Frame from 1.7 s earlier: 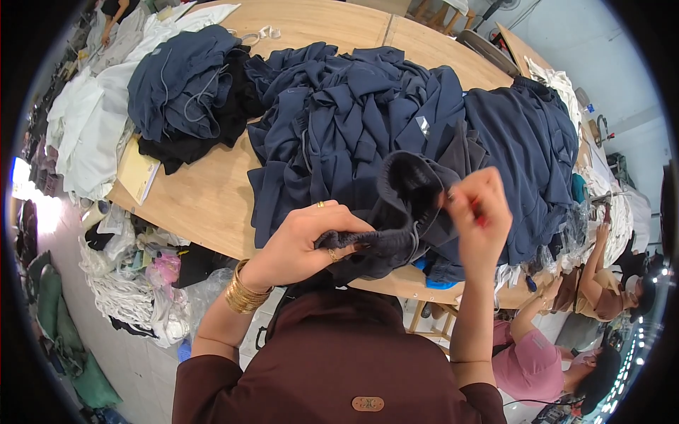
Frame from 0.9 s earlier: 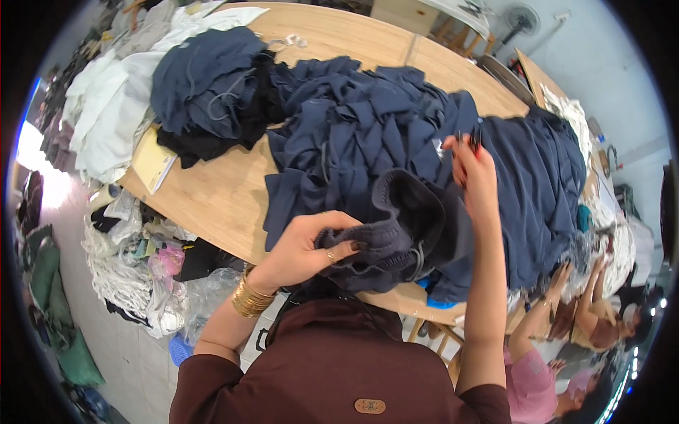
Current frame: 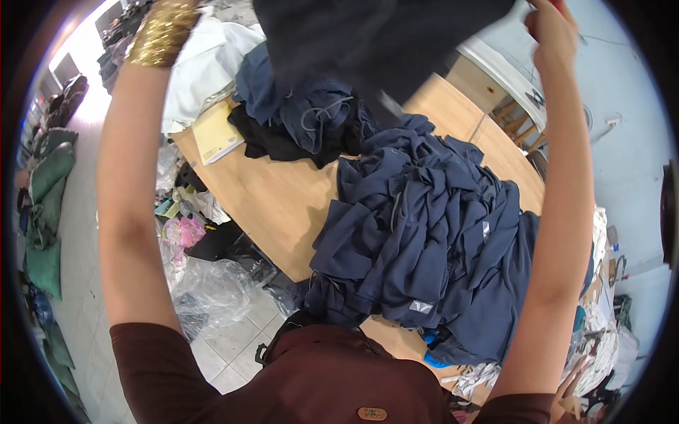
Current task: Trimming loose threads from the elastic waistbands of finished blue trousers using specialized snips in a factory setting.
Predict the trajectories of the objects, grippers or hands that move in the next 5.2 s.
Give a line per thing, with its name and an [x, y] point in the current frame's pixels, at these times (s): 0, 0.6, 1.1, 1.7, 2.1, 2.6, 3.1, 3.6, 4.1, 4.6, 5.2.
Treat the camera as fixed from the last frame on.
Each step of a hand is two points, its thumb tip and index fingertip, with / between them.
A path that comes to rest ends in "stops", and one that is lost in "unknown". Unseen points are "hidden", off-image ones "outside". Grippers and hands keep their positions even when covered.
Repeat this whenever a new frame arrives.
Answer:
red thread snips: [558, 5] [418, 234] [543, 278] [527, 309] [549, 307] [601, 314] [623, 280] [561, 333] [503, 322] [468, 351] [481, 390]
dark gray drawstring shorts: [366, 40] [309, 76] stops
navy blue drawstring shorts: [433, 249] [433, 249] [488, 271] [485, 266] [516, 278] [593, 329] [566, 310] [549, 323] [533, 301] [516, 292] [514, 295]
left hand: outside [318, 175]/[324, 169] [388, 217]/[419, 195] [426, 214]/[463, 196] [536, 205]/[547, 199] [599, 262]/[612, 258] [571, 184]/[563, 173] [524, 265]/[497, 262] [493, 297]/[505, 292] [503, 274]/[496, 270] [500, 274]/[495, 268]
right hand: outside [407, 232]/[420, 235] [537, 278]/[532, 270] [525, 294]/[526, 289] [537, 292]/[549, 279] [594, 300]/[612, 296] [616, 284]/[617, 278] [553, 330]/[551, 334] [498, 321]/[506, 310] [466, 350]/[470, 337] [476, 385]/[474, 385]

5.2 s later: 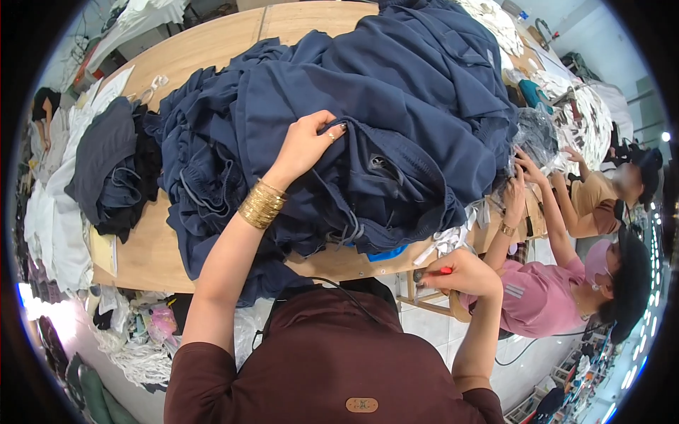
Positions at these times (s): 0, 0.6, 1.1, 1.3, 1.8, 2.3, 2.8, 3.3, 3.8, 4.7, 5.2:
red thread snips: [440, 271] [543, 209] [517, 171] [505, 156] [461, 220] [449, 218] [434, 200] [435, 195] [432, 198] [472, 205] [468, 200]
navy blue drawstring shorts: [350, 143] [380, 147] [399, 91] [407, 68] [377, 114] [371, 113] [379, 113] [376, 111] [375, 114] [368, 113] [373, 111]
left hand: [343, 128]/[336, 127] [298, 165]/[318, 147] unknown
right hand: [426, 271]/[427, 270] [521, 186]/[529, 178] unknown

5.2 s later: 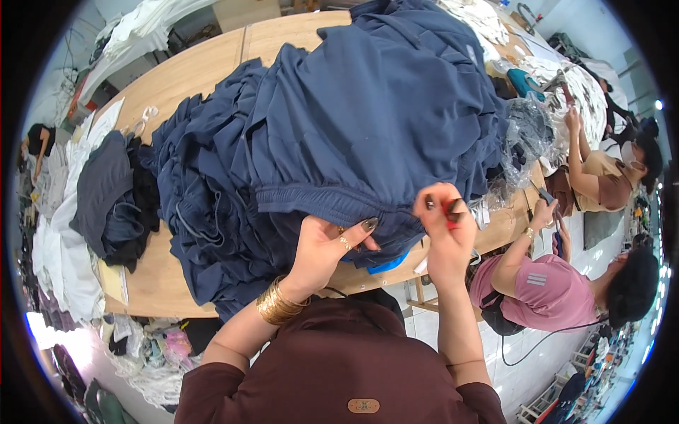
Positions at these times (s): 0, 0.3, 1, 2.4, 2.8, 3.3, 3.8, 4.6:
red thread snips: [452, 214] [381, 240] [359, 190] [363, 199] [352, 206] [357, 211] [364, 202] [358, 220]
navy blue drawstring shorts: [348, 132] [395, 142] [402, 135] [408, 139] [408, 142] [408, 142] [412, 141] [407, 144]
left hand: [368, 228]/[371, 220] [363, 226]/[364, 207] [317, 196]/[321, 189] [320, 201]/[325, 196] [321, 202]/[328, 195] [317, 196]/[326, 187] [319, 201]/[334, 194] [316, 205]/[327, 200]
right hand: [418, 205]/[416, 209] [377, 229]/[370, 207] [351, 196]/[360, 188] [358, 201]/[367, 193] [358, 201]/[367, 195] [358, 206]/[370, 201] [364, 200]/[378, 191] [354, 224]/[367, 215]

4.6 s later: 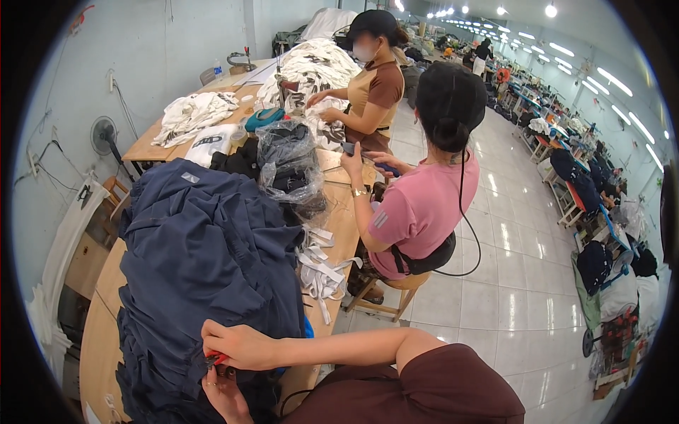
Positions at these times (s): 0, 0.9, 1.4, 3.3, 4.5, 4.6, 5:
red thread snips: [216, 357] [383, 218] [235, 333] [218, 340] [248, 333] [252, 335] [233, 368]
navy blue drawstring shorts: [204, 286] [191, 317] [167, 334] hidden [169, 332] [177, 321] [198, 298]
left hand: [207, 369]/[209, 360] [218, 372]/[218, 368] [218, 364]/[222, 354] unknown
right hand: [219, 361]/[215, 351] [374, 218]/[385, 225] [232, 346]/[231, 330] [211, 347]/[211, 337] [240, 345]/[236, 330] [242, 348]/[232, 331] [236, 367]/[228, 360]

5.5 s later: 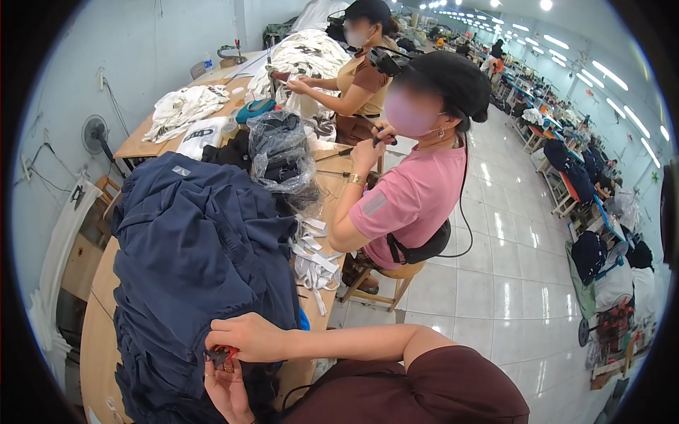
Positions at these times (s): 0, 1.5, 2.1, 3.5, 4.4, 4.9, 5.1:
red thread snips: [223, 354] [252, 349] [259, 355] [247, 344] [233, 335] [229, 335] [226, 330]
navy blue drawstring shorts: [191, 286] [171, 327] stops
left hand: [206, 362]/[210, 352] [224, 358]/[214, 348] [224, 358]/[213, 348] [221, 360]/[218, 349] [224, 366]/[222, 351] stops
right hand: [229, 355]/[219, 346] [244, 353]/[252, 363] [242, 353]/[250, 364] [242, 355]/[240, 341] [228, 343]/[227, 331] [223, 343]/[224, 332] [219, 338]/[222, 328]

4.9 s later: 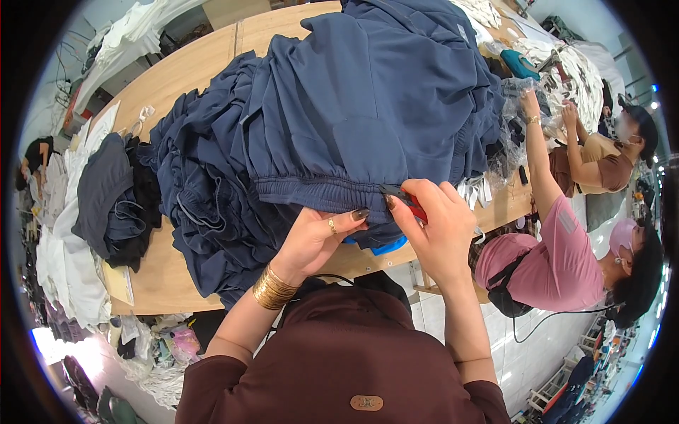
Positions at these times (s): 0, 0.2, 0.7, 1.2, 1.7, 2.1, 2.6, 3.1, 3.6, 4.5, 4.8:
red thread snips: [408, 204] [410, 196] [410, 203] [409, 202] [403, 202] [403, 202] [418, 199] [414, 197] [487, 186] [513, 105] [459, 151]
navy blue drawstring shorts: [342, 122] [342, 121] [343, 119] [342, 118] [340, 118] [338, 116] [339, 115] [337, 114] [340, 109] [340, 102] [321, 101]
left hand: [355, 213]/[365, 196] [356, 214]/[366, 196] [355, 213]/[363, 190] [351, 212]/[361, 195] [354, 214]/[362, 192] [351, 213]/[363, 195] [349, 211]/[364, 201] [345, 214]/[359, 195] [207, 167]/[213, 153] [333, 181]/[331, 181] [387, 156]/[400, 128]
right hand: [391, 200]/[406, 194] [393, 193]/[406, 188] [393, 201]/[408, 195] [391, 201]/[406, 193] [387, 200]/[403, 193] [387, 201]/[402, 192] [402, 195]/[412, 190] [396, 197]/[411, 187] [472, 175]/[472, 171] [499, 89]/[497, 90] [435, 147]/[426, 134]

